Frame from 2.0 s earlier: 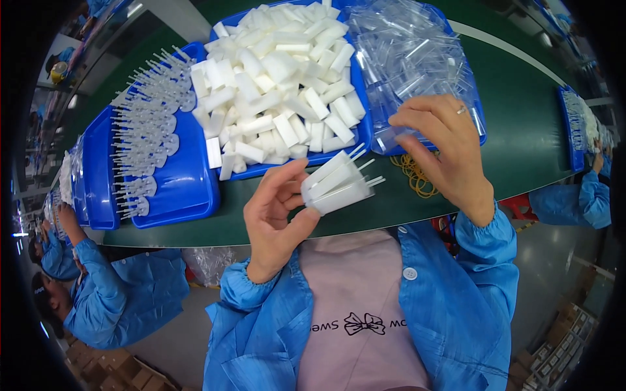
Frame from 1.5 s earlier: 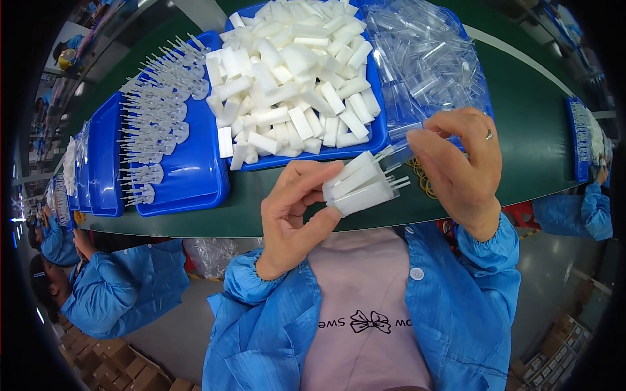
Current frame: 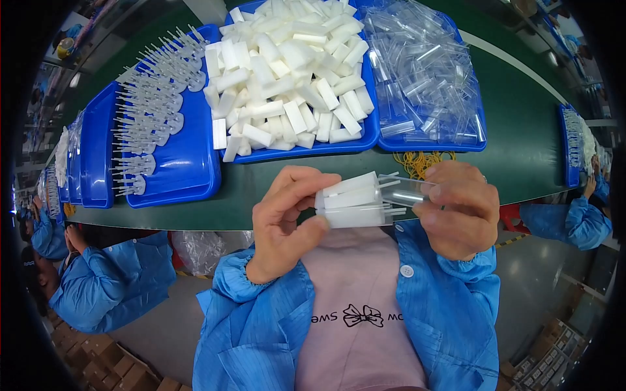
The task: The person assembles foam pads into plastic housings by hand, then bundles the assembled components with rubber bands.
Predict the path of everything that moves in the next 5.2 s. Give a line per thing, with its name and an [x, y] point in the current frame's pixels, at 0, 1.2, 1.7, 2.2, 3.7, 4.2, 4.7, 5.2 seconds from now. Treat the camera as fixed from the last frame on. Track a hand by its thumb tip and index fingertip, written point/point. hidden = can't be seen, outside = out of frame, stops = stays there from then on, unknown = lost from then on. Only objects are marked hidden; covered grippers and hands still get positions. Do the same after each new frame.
pronged holder with white foam pads: [352, 201] [355, 220] [356, 230] [357, 205] [364, 193] [348, 177] [340, 175] [350, 177]
clear plastic sleeve: [407, 193] [407, 220] [408, 221] [403, 199] [375, 202] hidden hidden hidden
clear plastic sleeve: hidden hidden hidden hidden hidden hidden [411, 109] [404, 137]
left hand: [325, 224]/[332, 181] [327, 241]/[334, 198] [328, 251]/[342, 213] [332, 237]/[337, 203] [351, 220]/[339, 180] [331, 202]/[317, 154] [321, 196]/[311, 152] [335, 206]/[332, 163]
right hand: [412, 215]/[419, 217] [419, 246]/[431, 254] [421, 241]/[429, 239] [421, 203]/[416, 179] [389, 206]/[397, 190] [397, 105]/[397, 77] [399, 110]/[404, 95] [411, 131]/[415, 89]

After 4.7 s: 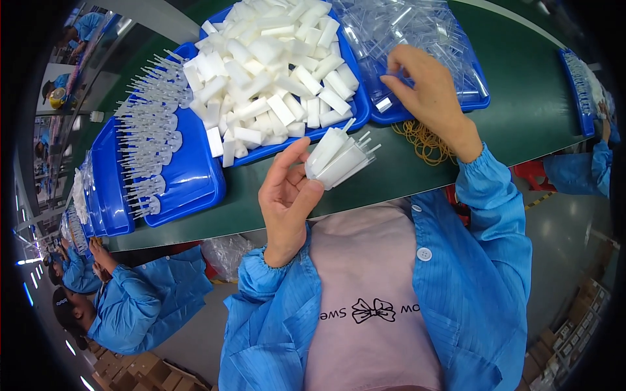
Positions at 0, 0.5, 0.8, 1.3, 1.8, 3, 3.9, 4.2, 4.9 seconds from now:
pronged holder with white foam pads: [335, 158] [345, 159] [344, 160] [350, 171] [356, 166] [348, 142] [367, 161] [364, 160] [338, 140]
clear plastic sleeve: [399, 76] [390, 106] [381, 118] [392, 132] [411, 150] [388, 129] [391, 160] [378, 162] hidden
left hand: [320, 184]/[302, 141] [335, 191]/[322, 148] [338, 194]/[322, 150] [344, 208]/[337, 168] [345, 199]/[349, 161] [337, 167]/[304, 127] [356, 200]/[327, 157] [357, 201]/[330, 157] [327, 174]/[302, 125]
right hand: [388, 80]/[388, 63] [393, 97]/[391, 54] [370, 125]/[383, 79] [393, 139]/[392, 97] [400, 170]/[422, 115] [405, 124]/[402, 101] [406, 167]/[418, 148] [394, 168]/[404, 156] [405, 39]/[407, 26]

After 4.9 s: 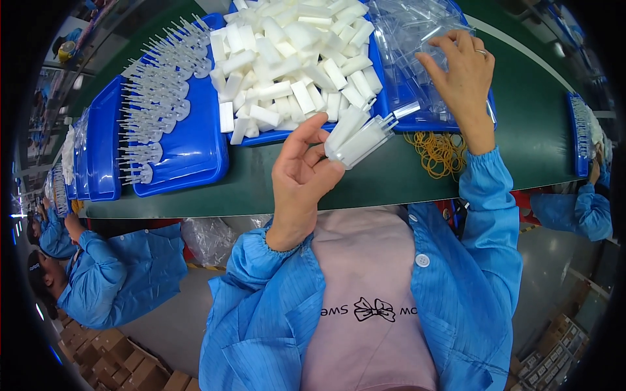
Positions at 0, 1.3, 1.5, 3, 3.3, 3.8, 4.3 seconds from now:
pronged holder with white foam pads: [356, 136] [367, 154] [369, 154] [388, 181] [384, 177] [370, 148] [368, 145]
clear plastic sleeve: [432, 47] [417, 130] [423, 134] [423, 158] [416, 161] [419, 143] [420, 152]
left hand: [340, 167]/[322, 116] [351, 188]/[345, 141] [350, 186]/[346, 141] [360, 211]/[378, 171] [356, 207]/[381, 168] [357, 176]/[338, 123] [348, 173]/[335, 131]
right hand: [431, 56]/[436, 44] [436, 133]/[431, 108] [442, 134]/[438, 107] [445, 150]/[455, 125] [440, 151]/[449, 131] [440, 148]/[444, 128] [440, 158]/[443, 143]

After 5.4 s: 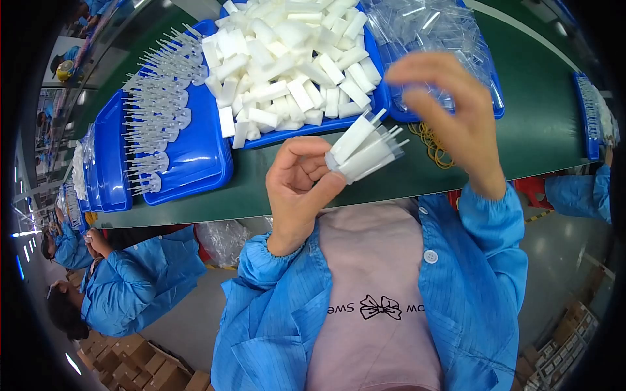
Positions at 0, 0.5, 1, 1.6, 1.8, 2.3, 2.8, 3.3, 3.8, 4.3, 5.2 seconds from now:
pronged holder with white foam pads: [363, 149] [347, 144] [341, 141] [348, 149] [350, 149] [354, 154] [353, 155] [352, 158] [352, 155] [390, 153] [384, 165]
clear plastic sleeve: hidden hidden [414, 17] [395, 107] [398, 111] [394, 126] [386, 129] [399, 143] [388, 141] [400, 133] hidden
left hand: [344, 178]/[324, 138] [328, 172]/[307, 126] [325, 170]/[302, 126] [336, 183]/[320, 142] [337, 186]/[323, 144] [341, 187]/[335, 150] [337, 188]/[333, 149] [336, 194]/[346, 169] [335, 191]/[346, 164] [375, 160]/[384, 132] [357, 138]/[412, 140]
right hand: [408, 97]/[403, 87] [400, 37]/[393, 14] [407, 27]/[406, 4] [415, 91]/[399, 79] [419, 98]/[406, 85] [413, 114]/[400, 98] [407, 117]/[398, 95] [413, 114]/[421, 130] [395, 126]/[404, 133] [409, 135]/[415, 95] [387, 194]/[381, 137]

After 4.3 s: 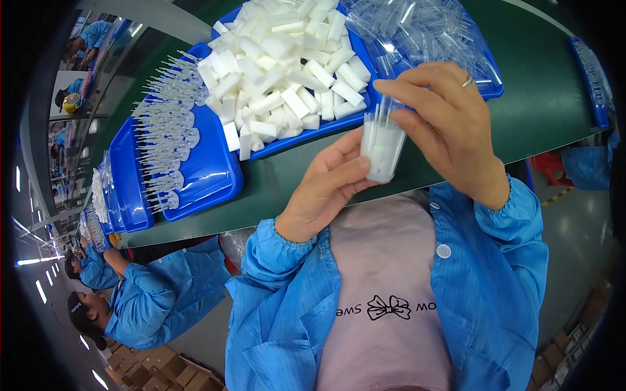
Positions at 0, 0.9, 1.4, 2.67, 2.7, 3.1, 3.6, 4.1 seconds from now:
pronged holder with white foam pads: [382, 147] [374, 163] [376, 153] [355, 149] [360, 147] [362, 140] [368, 142] [395, 147]
left hand: [367, 156]/[378, 127] [347, 137]/[405, 131] [388, 149]/[404, 131] [398, 159]/[383, 131] [403, 155]/[388, 126] [409, 145]/[401, 120] [401, 140]/[399, 119] [415, 153]/[402, 95]
right hand: [398, 126]/[394, 86] [387, 187]/[368, 132] [387, 174]/[372, 127] [432, 124]/[433, 122] [429, 127]/[430, 125] [454, 110]/[444, 111] [435, 108]/[428, 113] [409, 127]/[406, 124]

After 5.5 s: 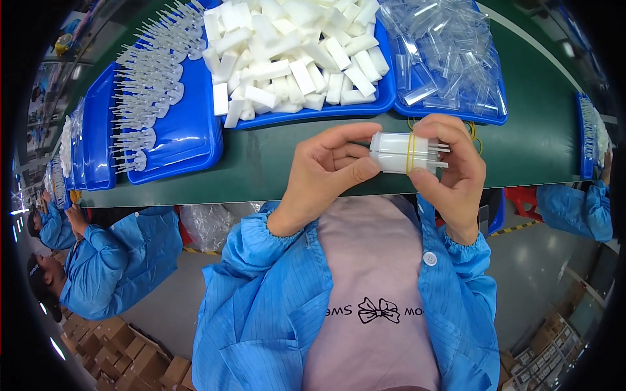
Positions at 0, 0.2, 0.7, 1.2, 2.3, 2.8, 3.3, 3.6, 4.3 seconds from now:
pronged holder with white foam pads: [403, 153] [403, 146] outside outside outside stops
white pronged plastic holder: hidden hidden hidden [139, 150] [139, 147] [194, 133] [207, 134] [231, 148] [354, 172]
white foam pad: hidden hidden hidden hidden hidden [365, 16] [386, 33] [426, 29] [415, 112]
left hand: [377, 168]/[374, 124] [378, 166]/[374, 119] [235, 143]/[240, 126] [152, 151]/[150, 150] [137, 163]/[128, 155] [190, 150]/[178, 139] [201, 154]/[191, 137] [215, 166]/[212, 148] [325, 183]/[332, 163]
right hand: [412, 174]/[419, 133] [417, 175]/[424, 129] outside outside [428, 16]/[421, 7] [376, 24]/[366, 16] [395, 38]/[386, 23] [434, 44]/[415, 25] [417, 116]/[422, 89]

